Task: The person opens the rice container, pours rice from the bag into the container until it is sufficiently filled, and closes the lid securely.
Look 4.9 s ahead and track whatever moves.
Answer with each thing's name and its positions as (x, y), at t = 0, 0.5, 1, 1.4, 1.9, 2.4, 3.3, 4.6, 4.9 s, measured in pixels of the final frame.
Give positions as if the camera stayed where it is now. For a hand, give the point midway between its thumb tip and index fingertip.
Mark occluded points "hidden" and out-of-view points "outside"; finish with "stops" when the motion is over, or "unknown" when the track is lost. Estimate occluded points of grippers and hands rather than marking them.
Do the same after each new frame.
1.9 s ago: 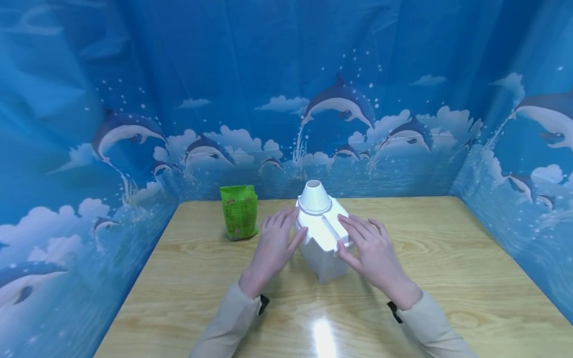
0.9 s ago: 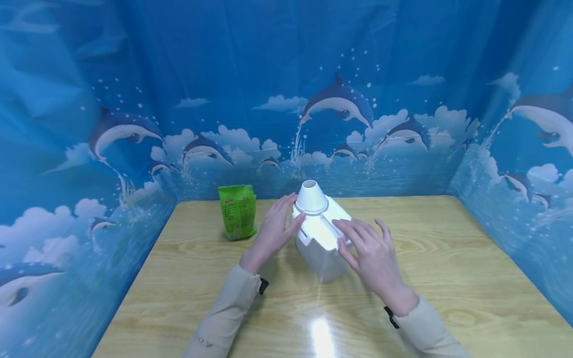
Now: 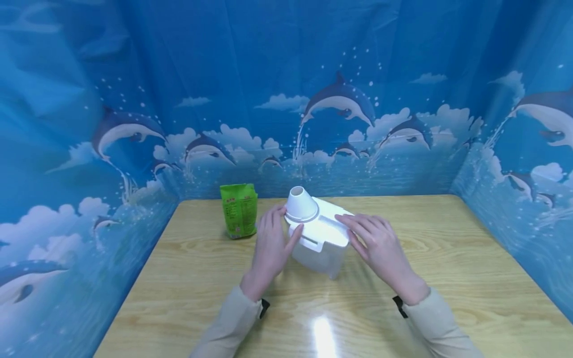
left hand: (293, 217) (290, 207) (293, 208) (292, 212) (293, 222) (294, 217) (282, 217) stops
right hand: (342, 227) (336, 232) (336, 229) (338, 226) (344, 220) (338, 223) (327, 223) stops

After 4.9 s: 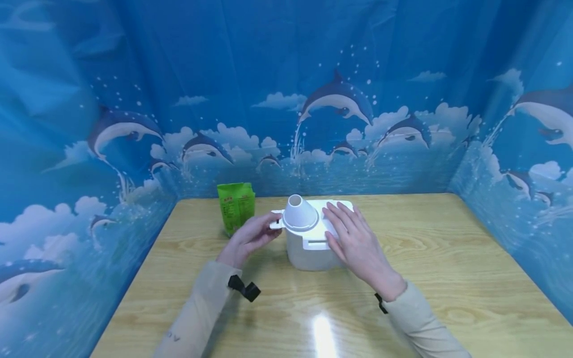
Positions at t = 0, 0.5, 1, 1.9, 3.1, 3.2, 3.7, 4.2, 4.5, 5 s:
left hand: (281, 217) (278, 206) (291, 213) (296, 219) stops
right hand: (325, 222) (325, 222) (324, 222) (324, 222) (358, 216) (357, 217) (355, 216) (354, 215) (353, 215) (356, 211)

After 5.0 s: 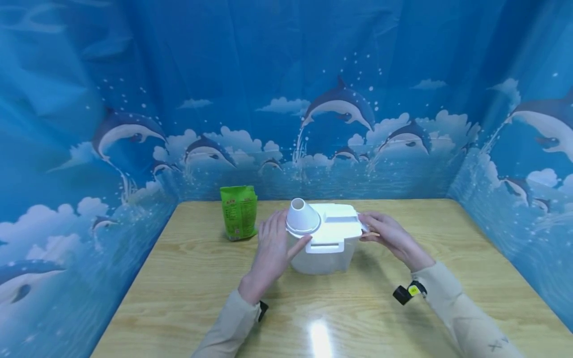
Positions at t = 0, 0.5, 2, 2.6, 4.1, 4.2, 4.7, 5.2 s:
white container lid with cone cup: (323, 224) (323, 223) (323, 223) (324, 223) (358, 210) (362, 209) (383, 209) (391, 221)
right hand: (358, 214) (356, 204) (328, 217) (328, 218) (370, 206) (375, 206) (398, 209) (404, 220)

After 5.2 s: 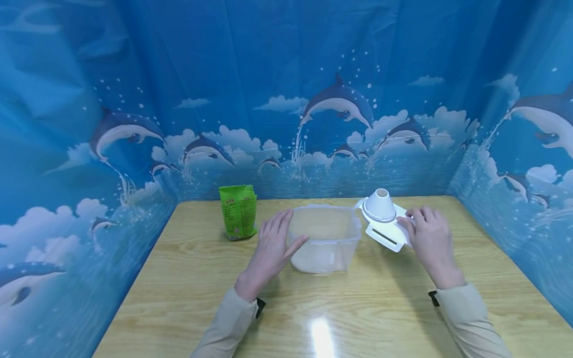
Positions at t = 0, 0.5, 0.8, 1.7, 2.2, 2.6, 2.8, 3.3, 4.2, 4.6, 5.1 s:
white container lid with cone cup: (390, 220) (385, 235) (384, 237) (384, 244) (384, 244) (403, 248) stops
right hand: (404, 218) (396, 232) (394, 234) (392, 243) (392, 237) (387, 220) (372, 217) (343, 220) stops

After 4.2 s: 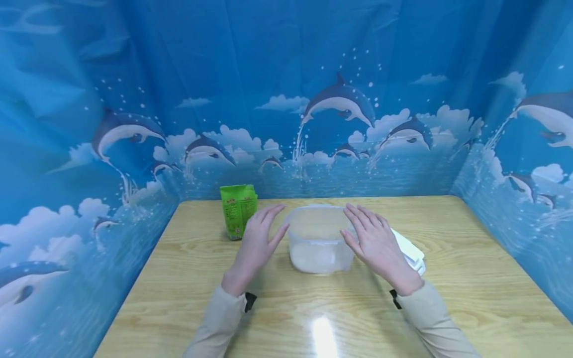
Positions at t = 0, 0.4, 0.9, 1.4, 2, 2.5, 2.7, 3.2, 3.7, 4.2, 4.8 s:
green rice bag: (238, 211) (238, 211) (238, 211) (239, 212) (241, 216) (246, 224) (248, 226) (254, 233) (254, 233) (254, 232) (237, 212)
left hand: (285, 215) (243, 202) (224, 207) (236, 218) (237, 222) (241, 230) (242, 232) (249, 238) (254, 246) (254, 245) (242, 225)

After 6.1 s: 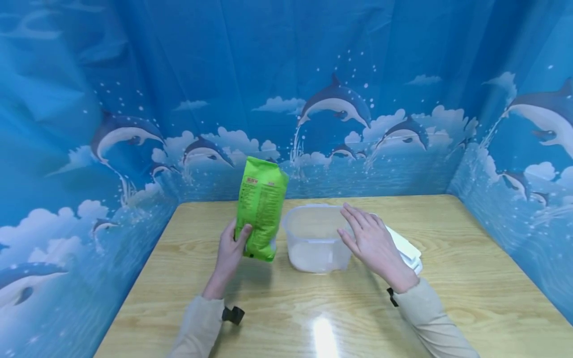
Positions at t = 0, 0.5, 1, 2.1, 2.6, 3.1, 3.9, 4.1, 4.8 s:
green rice bag: (261, 209) (272, 215) (279, 221) (284, 222) stops
left hand: (251, 223) (258, 223) (265, 228) (270, 222) (272, 220) (272, 218) (269, 215) stops

